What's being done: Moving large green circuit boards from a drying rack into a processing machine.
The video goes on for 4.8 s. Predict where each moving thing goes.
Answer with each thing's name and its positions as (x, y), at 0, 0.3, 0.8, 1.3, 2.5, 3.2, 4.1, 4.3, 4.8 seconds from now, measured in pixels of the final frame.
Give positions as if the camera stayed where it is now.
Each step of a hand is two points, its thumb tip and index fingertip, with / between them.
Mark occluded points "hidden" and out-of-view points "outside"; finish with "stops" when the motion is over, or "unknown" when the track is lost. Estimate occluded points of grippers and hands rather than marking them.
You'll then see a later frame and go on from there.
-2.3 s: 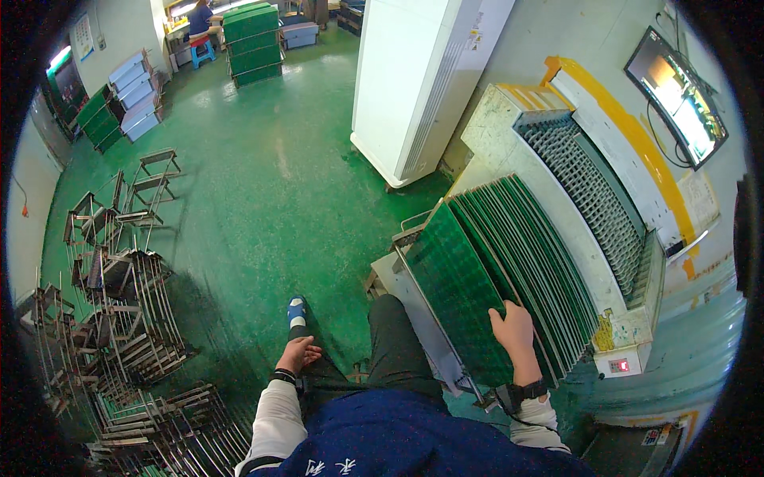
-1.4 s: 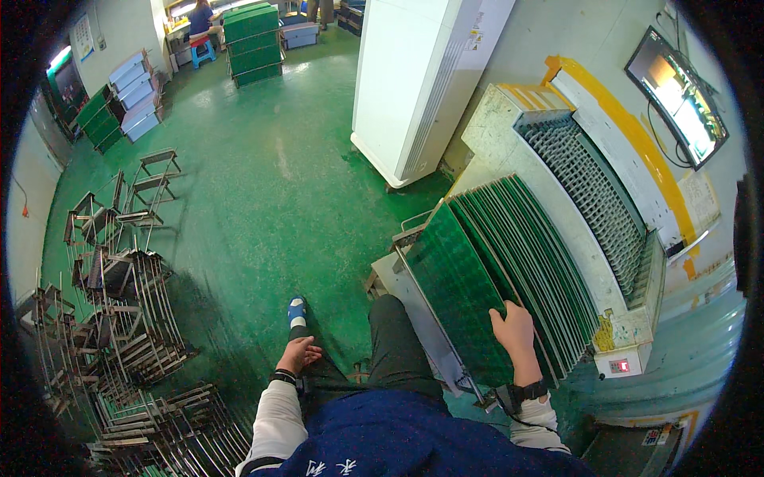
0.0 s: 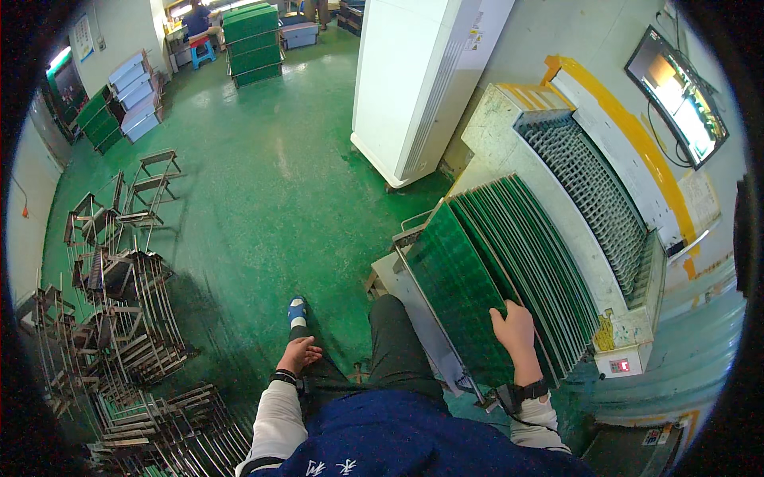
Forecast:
large green circuit board: (458, 295) (459, 294) (458, 294) (458, 294) (459, 294) (459, 294) (473, 302) (497, 295) (574, 221)
right hand: (495, 311)/(506, 305) (495, 312)/(506, 306) (495, 311)/(507, 304) (495, 311)/(507, 307) (496, 310)/(507, 306) (495, 311)/(507, 305) (490, 315)/(499, 311) (524, 311)/(534, 306) (645, 271)/(641, 264)

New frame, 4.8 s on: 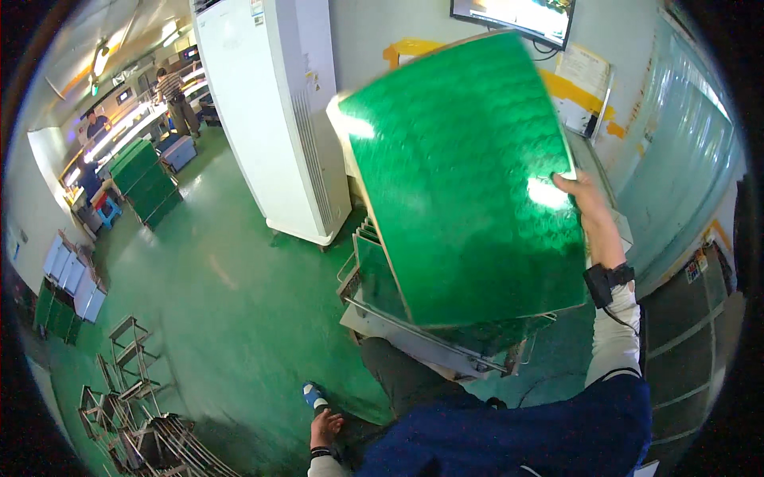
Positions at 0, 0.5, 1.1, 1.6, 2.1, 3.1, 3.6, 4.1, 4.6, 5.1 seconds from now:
large green circuit board: (463, 185) (486, 152) (490, 140) (488, 138) (492, 132) (495, 121) stops
large green circuit board: (388, 298) (388, 298) (388, 298) (388, 298) (388, 298) (388, 298) (425, 301) (424, 300) (448, 273) (473, 163)
left hand: (324, 410)/(330, 411) (326, 412)/(329, 412) (329, 409)/(333, 411) (335, 406)/(339, 408) (338, 401)/(342, 405) (324, 409)/(330, 411) stops
right hand: (554, 176)/(549, 172) (516, 169)/(516, 168) (489, 152)/(483, 158) (472, 161)/(478, 149) (477, 149)/(485, 142) (449, 304)/(445, 277) (437, 312)/(433, 288) (438, 296)/(441, 289) (473, 251)/(472, 240) (557, 168)/(548, 160)

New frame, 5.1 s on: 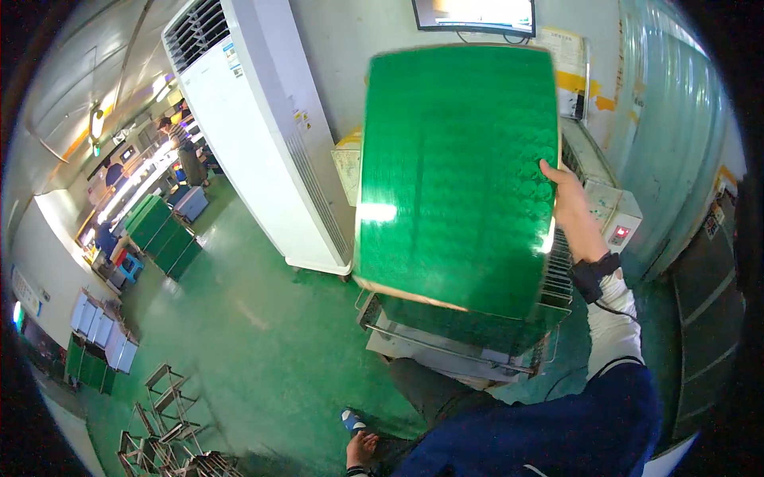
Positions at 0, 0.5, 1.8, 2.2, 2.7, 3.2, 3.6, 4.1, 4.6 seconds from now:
large green circuit board: (456, 179) (482, 184) (485, 165) (482, 169) (482, 167) (483, 164) (491, 152) stops
left hand: (359, 431)/(367, 432) (360, 433)/(367, 433) (362, 436)/(368, 436) (365, 432)/(372, 432) (362, 434)/(369, 434) (368, 435)/(372, 434) (370, 437)/(374, 435) (368, 437)/(373, 437) (375, 449)/(377, 437)
right hand: (542, 163)/(532, 157) (494, 221)/(491, 224) (500, 191)/(495, 196) (494, 198)/(486, 203) (492, 195)/(483, 201) (499, 193)/(486, 204) (559, 208)/(550, 215) (611, 274)/(608, 276) (619, 264)/(618, 268)

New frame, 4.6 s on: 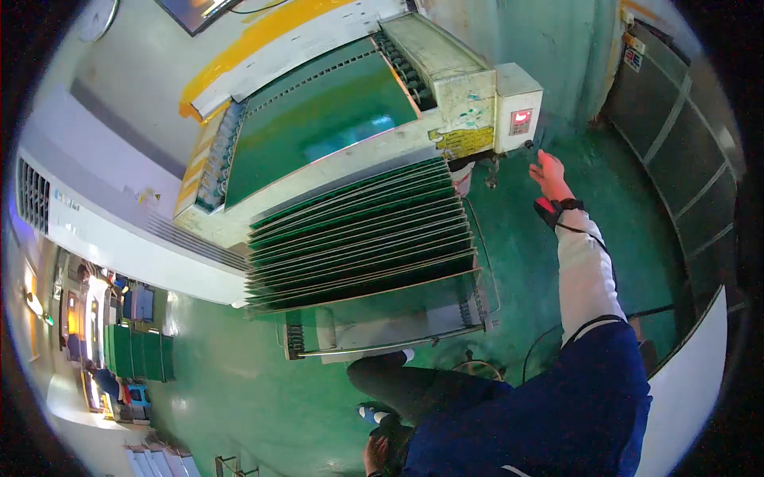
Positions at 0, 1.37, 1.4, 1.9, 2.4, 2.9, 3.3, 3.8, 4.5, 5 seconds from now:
left hand: (388, 445)/(384, 433) (382, 448)/(385, 435) (384, 448)/(384, 435) (391, 450)/(388, 436) (391, 448)/(389, 435) (387, 449)/(388, 435) (389, 447)/(387, 441) (364, 438)/(367, 435) (371, 430)/(377, 427) (371, 426)/(377, 423)
right hand: (539, 150)/(540, 153) (525, 144)/(529, 145) (525, 143)/(529, 145) (525, 143)/(529, 145) (526, 142)/(528, 145) (527, 146)/(531, 150) (505, 197)/(505, 199) (464, 180)/(463, 184) (353, 318)/(333, 302) (356, 319)/(328, 302)

